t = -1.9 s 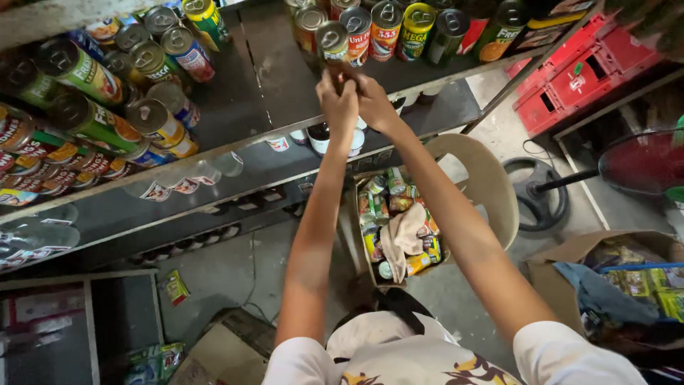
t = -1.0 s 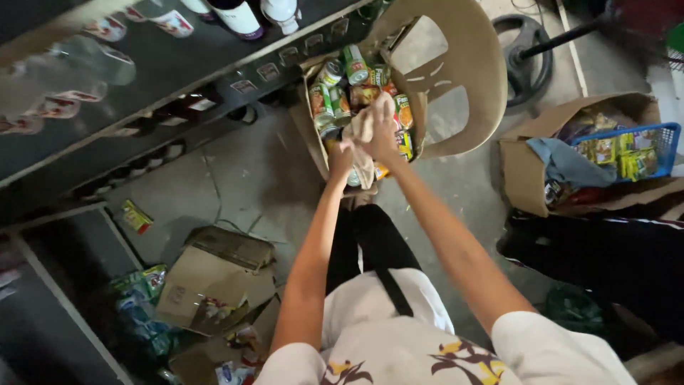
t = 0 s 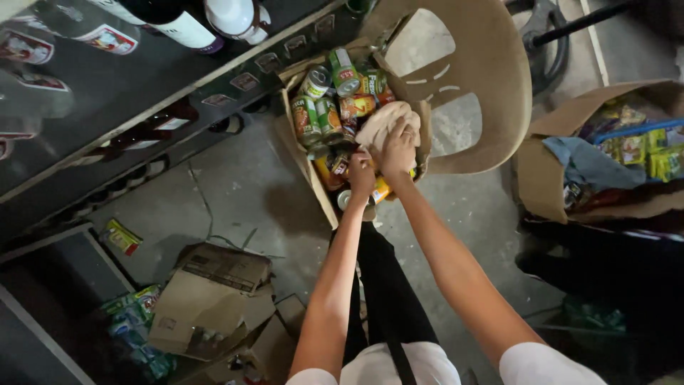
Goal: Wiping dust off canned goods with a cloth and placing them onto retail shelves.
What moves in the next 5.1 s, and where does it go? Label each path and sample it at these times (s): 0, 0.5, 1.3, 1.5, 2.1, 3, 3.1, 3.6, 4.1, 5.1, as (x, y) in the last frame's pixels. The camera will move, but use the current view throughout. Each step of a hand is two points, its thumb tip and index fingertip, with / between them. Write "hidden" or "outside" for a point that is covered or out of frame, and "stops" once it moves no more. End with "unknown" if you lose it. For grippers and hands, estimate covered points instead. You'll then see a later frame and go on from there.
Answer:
beige cloth: (383, 125) (369, 159) (414, 313) outside outside outside outside outside outside outside
red and orange Lucky 7 can: hidden (362, 184) (328, 250) (323, 257) (321, 302) (334, 280) (327, 276) (332, 275) (328, 275) (285, 188)
left hand: (369, 159)/(371, 154) (357, 158)/(355, 151) (356, 263)/(322, 234) (347, 263)/(307, 236) (345, 297)/(310, 290) (348, 272)/(325, 266) (344, 269)/(316, 263) (347, 272)/(318, 262) (353, 274)/(322, 263) (247, 191)/(264, 166)
right hand: (366, 145)/(407, 113) (374, 156)/(372, 140) (403, 203)/(409, 165) (403, 288)/(392, 269) (391, 336)/(375, 333) (381, 295)/(370, 285) (386, 304)/(368, 293) (379, 301)/(359, 292) (376, 299)/(359, 287) (348, 305)/(333, 311)

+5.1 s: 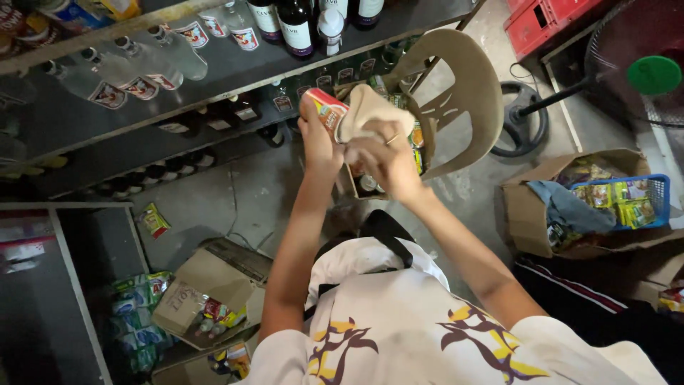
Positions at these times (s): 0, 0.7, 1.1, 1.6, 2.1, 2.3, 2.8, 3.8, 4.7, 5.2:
beige cloth: (371, 111) (348, 107) (342, 107) (347, 91) (356, 98) (356, 85) (355, 99) (386, 113) (388, 93) (384, 92)
red and orange Lucky 7 can: (326, 112) (318, 108) (316, 109) (322, 113) (336, 123) hidden hidden (360, 121) (361, 123) (357, 127)
left hand: (304, 100)/(314, 99) (300, 99)/(314, 95) (297, 105)/(306, 102) (319, 98)/(330, 93) (314, 105)/(344, 97) (339, 116)/(351, 108) (330, 110)/(340, 105) (331, 103)/(347, 101) (339, 112)/(362, 105) (346, 112)/(357, 114)
right hand: (362, 156)/(354, 143) (357, 157)/(347, 146) (352, 153)/(340, 144) (352, 141)/(357, 87) (362, 143)/(363, 103) (358, 126)/(347, 90) (347, 144)/(354, 103) (388, 123)/(395, 98) (390, 97)/(384, 84) (384, 110)/(387, 91)

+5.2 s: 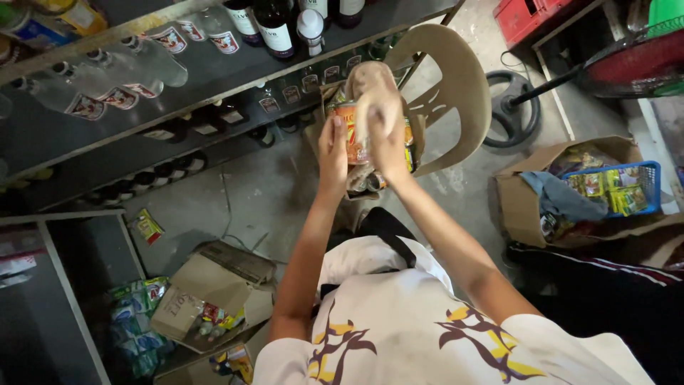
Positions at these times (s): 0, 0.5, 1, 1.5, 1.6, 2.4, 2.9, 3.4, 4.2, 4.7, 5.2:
beige cloth: (375, 96) (378, 110) (384, 88) (385, 113) (385, 123) (385, 114) (367, 127) (363, 137) (366, 140) (374, 131) (376, 134)
red and orange Lucky 7 can: (349, 133) (347, 115) (362, 139) (352, 141) (352, 141) (362, 145) (332, 127) (322, 130) (327, 127) (337, 125) (338, 132)
left hand: (338, 118)/(349, 119) (326, 112)/(348, 111) (387, 150)/(372, 130) (374, 150)/(349, 124) (377, 148)/(349, 123) (383, 156)/(363, 126) (314, 112)/(332, 110) (312, 117)/(321, 119) (308, 111)/(319, 112) (315, 110)/(332, 108) (326, 117)/(331, 115)
right hand: (375, 114)/(378, 94) (352, 141)/(380, 104) (398, 97)/(392, 86) (368, 131)/(380, 112) (370, 148)/(376, 113) (375, 124)/(395, 106) (350, 145)/(371, 125) (349, 151)/(356, 139) (357, 159)/(357, 144) (361, 155)/(368, 143) (366, 147)/(372, 138)

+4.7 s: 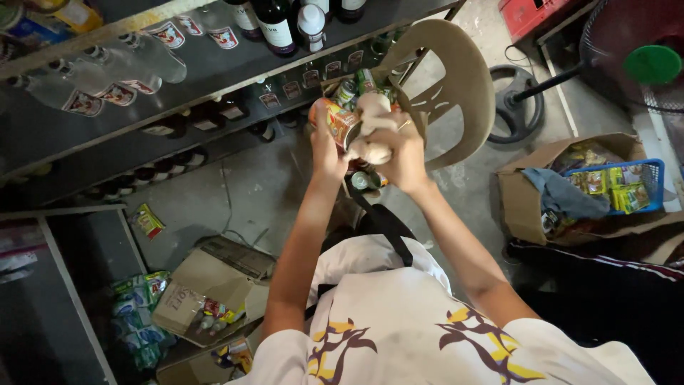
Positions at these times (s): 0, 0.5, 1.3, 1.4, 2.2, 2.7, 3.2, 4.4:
red and orange Lucky 7 can: (337, 122) (338, 128) (350, 84) (349, 37) outside outside outside hidden
left hand: (315, 107)/(332, 105) (326, 114)/(331, 111) (365, 90)/(341, 67) (363, 44)/(328, 13) outside outside (318, 6)/outside (345, 119)/(329, 117)
right hand: (361, 152)/(368, 140) (366, 145)/(372, 135) (375, 102)/(370, 83) (377, 71)/(370, 39) outside outside (364, 10)/outside (383, 130)/(383, 132)

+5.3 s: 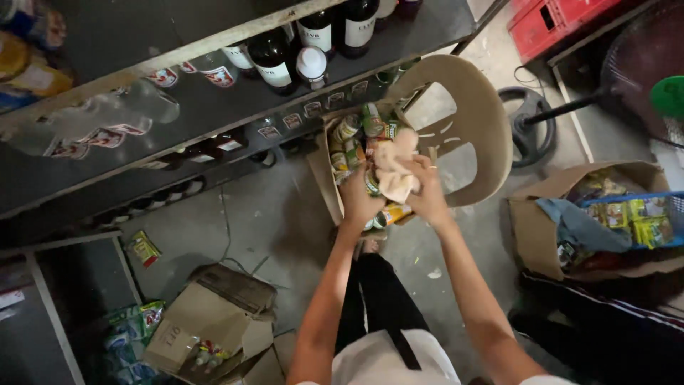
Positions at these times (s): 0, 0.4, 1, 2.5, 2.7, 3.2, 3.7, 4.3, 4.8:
beige cloth: (395, 166) (392, 187) (403, 215) (364, 214) (350, 228) (360, 232) (351, 225) (347, 200) (345, 221)
green Fresca tuna can: (370, 182) (361, 202) (355, 220) (325, 181) (314, 189) (325, 192) (323, 199) (336, 206) hidden
left hand: (394, 191)/(372, 162) (373, 209)/(358, 174) (376, 218)/(355, 198) (323, 176)/(332, 166) (308, 177)/(334, 171) (324, 179)/(345, 168) (303, 186)/(334, 173) (330, 201)/(342, 176) (322, 201)/(337, 182)
right hand: (396, 191)/(400, 163) (384, 196)/(404, 180) (396, 198)/(431, 206) (365, 203)/(378, 193) (337, 234)/(364, 214) (355, 226)/(372, 199) (346, 237)/(357, 199) (345, 209)/(352, 173) (339, 230)/(348, 195)

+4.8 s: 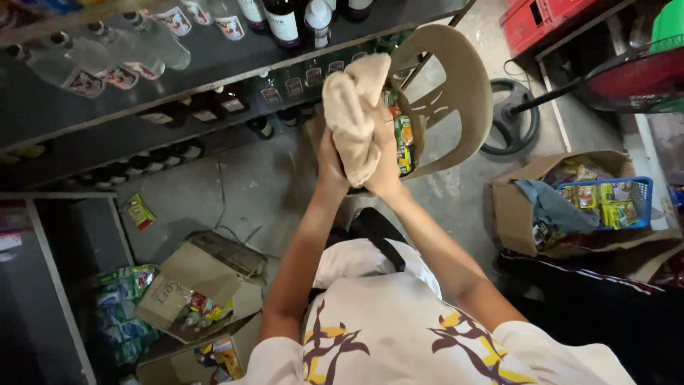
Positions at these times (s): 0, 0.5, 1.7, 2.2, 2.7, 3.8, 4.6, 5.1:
beige cloth: (354, 115) (347, 113) (378, 89) (376, 91) (386, 94) (393, 126) (366, 133) (363, 133)
green Fresca tuna can: hidden hidden (353, 126) (353, 131) (359, 137) (333, 110) (333, 104) (327, 107)
left hand: (325, 126)/(340, 112) (328, 125)/(331, 110) (334, 100)/(356, 98) (334, 99)/(351, 105) (359, 109)/(366, 122) (302, 84)/(333, 95) (314, 91)/(360, 90) (310, 96)/(350, 89)
right hand: (344, 138)/(355, 101) (346, 135)/(354, 101) (366, 102)/(382, 71) (367, 105)/(382, 74) (375, 106)/(393, 77) (388, 137)/(397, 113) (367, 163)/(354, 139) (368, 162)/(351, 140)

